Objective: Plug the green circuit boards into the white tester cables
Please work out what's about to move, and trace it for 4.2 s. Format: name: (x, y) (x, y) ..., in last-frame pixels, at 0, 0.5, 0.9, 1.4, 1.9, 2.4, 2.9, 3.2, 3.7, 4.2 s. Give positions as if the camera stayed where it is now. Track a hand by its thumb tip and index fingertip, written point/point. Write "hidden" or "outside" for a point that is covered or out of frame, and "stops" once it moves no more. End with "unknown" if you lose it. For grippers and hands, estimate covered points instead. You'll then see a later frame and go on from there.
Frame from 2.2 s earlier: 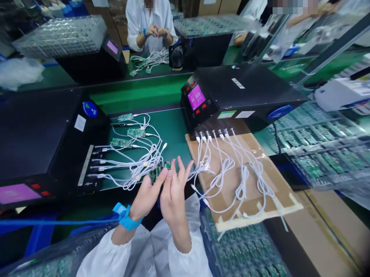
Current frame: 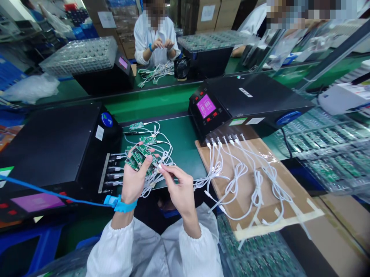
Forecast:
stack of green circuit boards: (140, 158) (144, 158) (151, 158) (162, 165) (165, 165) (169, 166) (167, 157) (176, 147) (180, 143) (187, 146)
white tester cable: (199, 182) (197, 183) (171, 198) (174, 200) (174, 199) (175, 198) (175, 195) (177, 193) (175, 191) (174, 192)
white tester cable: hidden hidden hidden hidden hidden hidden hidden hidden (183, 177) (190, 173)
left hand: (152, 154)/(142, 143) (148, 148)/(145, 142) (157, 155)/(153, 145) (172, 165)/(169, 150) (173, 165)/(171, 150) (177, 166)/(178, 152) (177, 155)/(175, 144) (182, 145)/(182, 142) (182, 143)/(184, 141) (193, 151)/(190, 146)
right hand: (161, 170)/(157, 168) (165, 174)/(159, 162) (180, 156)/(176, 149) (179, 154)/(177, 152) (180, 154)/(178, 152) (183, 153)/(180, 153) (182, 149)/(178, 143) (197, 179)/(186, 172) (185, 180)/(182, 181) (189, 171)/(185, 164)

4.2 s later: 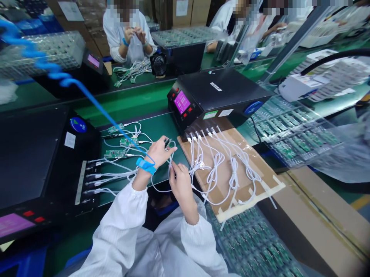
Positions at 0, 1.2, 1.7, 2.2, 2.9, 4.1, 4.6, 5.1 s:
stack of green circuit boards: (168, 144) (165, 147) (165, 147) (167, 147) (177, 152) (178, 154) (160, 153) (159, 164)
white tester cable: (173, 169) (177, 163) (176, 161) (175, 161) (180, 173) (182, 177) (172, 173) hidden
left hand: (174, 148)/(171, 143) (169, 137)/(168, 136) (170, 139)/(166, 137) (173, 141)/(171, 136) (182, 143)/(181, 143) (188, 148)/(188, 149) (165, 140)/(165, 142) (162, 156)/(161, 148)
right hand: (171, 167)/(168, 161) (179, 167)/(174, 164) (177, 166)/(172, 164) (177, 166)/(172, 162) (189, 153)/(187, 147) (191, 154)/(185, 154) (182, 153)/(179, 147) (179, 163)/(177, 154)

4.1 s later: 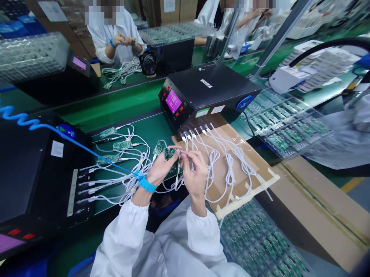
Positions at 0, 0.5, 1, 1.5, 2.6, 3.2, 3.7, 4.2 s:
stack of green circuit boards: (172, 155) (154, 156) (154, 167) (171, 174) (186, 172) (184, 173) (181, 173) (180, 171)
white tester cable: (177, 178) (168, 175) hidden hidden hidden hidden hidden hidden
left hand: (181, 148)/(182, 149) (158, 142)/(159, 143) (156, 158)/(155, 150) (176, 163)/(174, 158) (191, 166)/(184, 161) (196, 171)/(186, 162) (193, 171)/(182, 161) (188, 168)/(181, 161)
right hand: (184, 154)/(179, 155) (177, 153)/(173, 147) (174, 164)/(171, 155) (210, 197)/(196, 190) (209, 187)/(206, 192) (206, 188)/(205, 191) (204, 189)/(208, 187) (208, 184)/(210, 183)

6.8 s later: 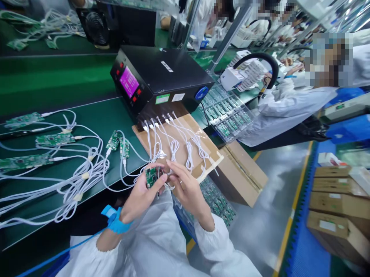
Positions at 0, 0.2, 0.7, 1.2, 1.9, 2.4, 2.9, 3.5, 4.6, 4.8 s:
stack of green circuit boards: (154, 178) (142, 181) (143, 185) (144, 187) (169, 167) (168, 168) (169, 168) (169, 167) (179, 171) (180, 171)
white tester cable: (174, 148) (174, 157) (180, 156) (187, 154) stops
white tester cable: (189, 156) (189, 156) (189, 162) (193, 159) (193, 160) (194, 161) (194, 161) (193, 159) (194, 149) (193, 149)
left hand: (167, 173)/(164, 167) (151, 171)/(152, 166) (151, 175)/(149, 170) (148, 172)/(146, 166) (168, 156)/(166, 150) (165, 157)/(164, 151) (168, 161)/(164, 153) (170, 161)/(161, 149) (182, 166)/(181, 160) (183, 167)/(183, 161)
right hand: (173, 177)/(167, 161) (191, 188)/(180, 177) (189, 198)/(178, 193) (196, 185)/(193, 180) (184, 183)/(181, 181) (183, 183)/(181, 183) (184, 182)/(180, 182) (201, 171)/(192, 165) (190, 160)/(187, 158) (190, 161)/(187, 159)

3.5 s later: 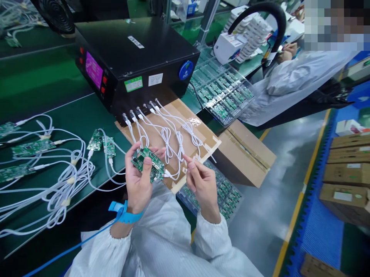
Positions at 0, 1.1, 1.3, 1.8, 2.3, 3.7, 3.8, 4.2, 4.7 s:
stack of green circuit boards: (149, 164) (163, 165) (164, 166) (157, 172) (142, 177) (176, 150) (177, 150) (175, 151) (179, 153)
green circuit board: hidden hidden hidden (166, 170) (171, 173) (177, 177) stops
white tester cable: (180, 150) (178, 138) (178, 139) (179, 148) (182, 152) (187, 141) stops
left hand: (148, 157)/(140, 145) (165, 160)/(166, 153) (166, 161)/(168, 154) (159, 163)/(162, 152) (143, 160)/(151, 155) (168, 142)/(170, 141) (171, 144)/(170, 141) (175, 147)/(171, 142) (179, 150)/(176, 148)
right hand: (188, 162)/(179, 157) (172, 153)/(169, 151) (173, 153)/(168, 152) (176, 177)/(182, 162) (174, 187)/(177, 173) (194, 163)/(188, 155) (195, 163)/(188, 155) (192, 165)/(184, 155) (211, 151)/(213, 150)

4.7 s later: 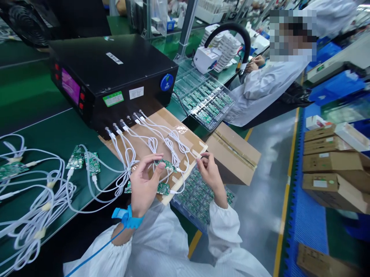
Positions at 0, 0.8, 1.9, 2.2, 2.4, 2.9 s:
stack of green circuit boards: (164, 165) (172, 162) (173, 164) (173, 165) (175, 166) (187, 166)
white tester cable: (183, 147) (177, 139) (178, 138) (178, 139) (179, 138) (182, 152)
left hand: (164, 162)/(162, 159) (169, 159)/(168, 157) (173, 160)/(169, 161) (173, 160)/(169, 162) (174, 159)/(169, 162) (169, 158)/(169, 153)
right hand: (198, 157)/(200, 156) (173, 153)/(175, 149) (172, 156)/(175, 154) (172, 158)/(174, 155) (171, 158)/(173, 155) (184, 168)/(183, 162)

